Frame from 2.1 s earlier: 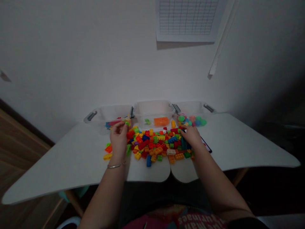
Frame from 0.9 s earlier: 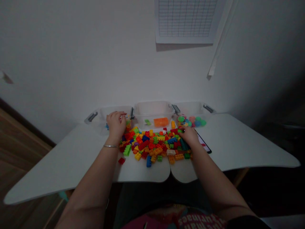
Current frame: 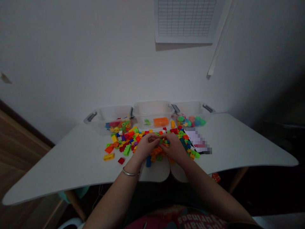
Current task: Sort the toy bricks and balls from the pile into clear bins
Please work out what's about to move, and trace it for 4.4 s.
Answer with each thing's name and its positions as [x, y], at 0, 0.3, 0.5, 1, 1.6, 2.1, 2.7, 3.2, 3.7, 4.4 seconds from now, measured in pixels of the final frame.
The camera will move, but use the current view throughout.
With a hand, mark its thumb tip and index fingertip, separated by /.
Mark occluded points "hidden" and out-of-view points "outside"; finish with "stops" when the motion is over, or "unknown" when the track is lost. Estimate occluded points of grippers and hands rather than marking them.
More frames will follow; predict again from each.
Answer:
small lime green brick: [161, 141] [153, 135] [140, 124] hidden hidden hidden hidden hidden hidden hidden
blue brick: hidden hidden hidden [171, 140] [171, 139] [171, 140] [172, 140] [171, 139] [158, 137] [155, 137]
left hand: [161, 140]/[159, 139] [153, 137]/[152, 134] [140, 126]/[139, 122] [118, 115]/[121, 113] [127, 120]/[126, 115] [150, 136]/[151, 133] [162, 150]/[162, 145] [162, 151]/[163, 146] [157, 139]/[158, 133] [153, 141]/[154, 134]
right hand: [160, 144]/[159, 138] [172, 135]/[170, 132] [178, 135]/[177, 133] [174, 139]/[172, 135] [174, 138]/[174, 134] [174, 139]/[174, 136] [175, 135]/[173, 136] [175, 139]/[170, 134] [164, 139]/[160, 133] [169, 134]/[169, 131]

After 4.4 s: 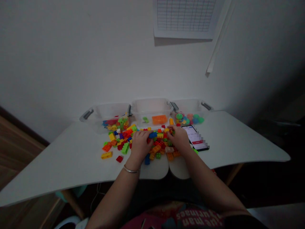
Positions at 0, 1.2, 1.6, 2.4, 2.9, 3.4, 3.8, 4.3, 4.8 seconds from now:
small lime green brick: hidden hidden [169, 134] [162, 139] [130, 117] hidden hidden hidden hidden
left hand: [151, 139]/[152, 132] [153, 139]/[153, 134] [153, 138]/[152, 134] [162, 142]/[163, 139] [131, 120]/[130, 118] [119, 117]/[120, 116] [126, 120]/[124, 116] [152, 137]/[152, 129] [152, 140]/[154, 131]
right hand: [167, 132]/[167, 129] [173, 133]/[175, 131] [169, 135]/[167, 131] [163, 141]/[163, 142] [165, 141]/[164, 141] [166, 142]/[163, 141] [166, 142]/[163, 142] [167, 140]/[164, 139] [179, 128]/[177, 124]

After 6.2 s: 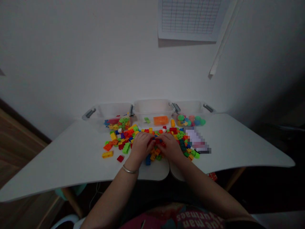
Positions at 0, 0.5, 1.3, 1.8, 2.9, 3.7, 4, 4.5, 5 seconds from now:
small red brick: [160, 141] [151, 142] [128, 116] [123, 113] hidden hidden hidden hidden hidden
small yellow brick: hidden hidden hidden hidden hidden hidden hidden [173, 133] [163, 140]
left hand: [155, 140]/[154, 138] [156, 142]/[155, 140] [128, 118]/[127, 115] [123, 115]/[123, 112] [149, 134]/[150, 130] [148, 137]/[149, 137] [148, 137]/[149, 138] [148, 137]/[149, 137] [158, 140]/[159, 137]
right hand: [157, 143]/[155, 139] [168, 139]/[168, 135] [173, 137]/[173, 136] [174, 137]/[174, 133] [173, 138]/[174, 133] [180, 138]/[177, 134] [176, 137]/[174, 135] [172, 134]/[171, 131] [163, 141]/[162, 139]

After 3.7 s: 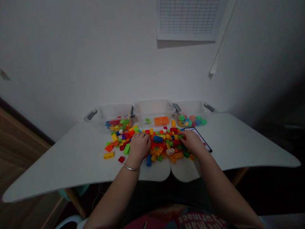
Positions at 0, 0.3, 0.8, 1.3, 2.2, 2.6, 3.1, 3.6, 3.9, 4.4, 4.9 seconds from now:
small yellow brick: hidden hidden [173, 133] [163, 140] [125, 117] hidden hidden hidden hidden hidden hidden
left hand: [149, 138]/[149, 138] [149, 138]/[149, 139] [149, 138]/[150, 138] [158, 141]/[160, 138] [124, 118]/[121, 117] [126, 118]/[127, 118] [132, 123]/[129, 115] [149, 137]/[150, 132] [149, 139]/[151, 137] stops
right hand: [181, 138]/[177, 134] [176, 138]/[175, 136] [172, 135]/[172, 132] [164, 142]/[163, 139] [164, 143]/[162, 142] [166, 141]/[162, 143] [166, 141]/[161, 143] [165, 142]/[161, 142] [166, 141]/[162, 140] [183, 135]/[182, 132] [180, 138]/[180, 134]

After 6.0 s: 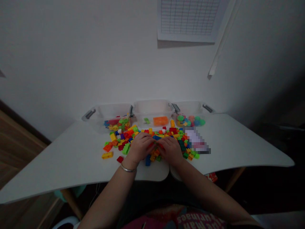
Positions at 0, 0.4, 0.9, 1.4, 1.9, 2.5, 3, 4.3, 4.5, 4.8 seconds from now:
blue brick: [157, 138] [157, 138] [157, 138] [157, 138] [157, 139] [159, 139] [157, 138] [171, 126] [175, 117] [169, 107]
small lime green brick: [156, 142] [145, 134] [125, 122] hidden hidden hidden hidden hidden hidden hidden
left hand: [155, 144]/[156, 142] [145, 135]/[145, 132] [124, 124]/[123, 121] [120, 115]/[121, 116] [132, 119]/[129, 113] [154, 142]/[157, 137] [152, 141]/[155, 135] [148, 139]/[150, 135] [147, 138]/[149, 134] [146, 137]/[148, 133]
right hand: [158, 145]/[155, 143] [160, 145]/[157, 142] [159, 146]/[156, 141] [160, 146]/[157, 141] [161, 145]/[158, 136] [163, 144]/[159, 134] [163, 144]/[159, 133] [172, 129]/[174, 124] [177, 120]/[178, 116] [173, 110]/[171, 108]

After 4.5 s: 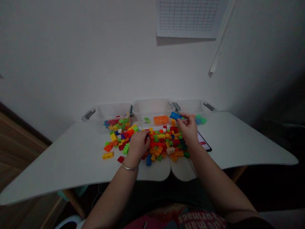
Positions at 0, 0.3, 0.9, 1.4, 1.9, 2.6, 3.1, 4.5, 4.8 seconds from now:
blue brick: [176, 116] [170, 106] [164, 118] [165, 116] [165, 116] [165, 116] [165, 116] hidden hidden
small green brick: hidden hidden hidden hidden [156, 137] [156, 136] [156, 137] [164, 112] hidden
left hand: [148, 138]/[150, 133] [147, 137]/[149, 133] [146, 137]/[148, 134] [146, 137]/[149, 134] [148, 139]/[151, 137] [150, 140]/[152, 137] [150, 140]/[152, 136] [139, 133]/[142, 130] [142, 134]/[146, 132]
right hand: [177, 119]/[179, 115] [174, 108]/[171, 107] [163, 111]/[165, 114] [162, 115]/[159, 113] [156, 139]/[155, 134] [155, 139]/[155, 136] [155, 141]/[153, 133] [161, 111]/[158, 110] [156, 114]/[158, 112]

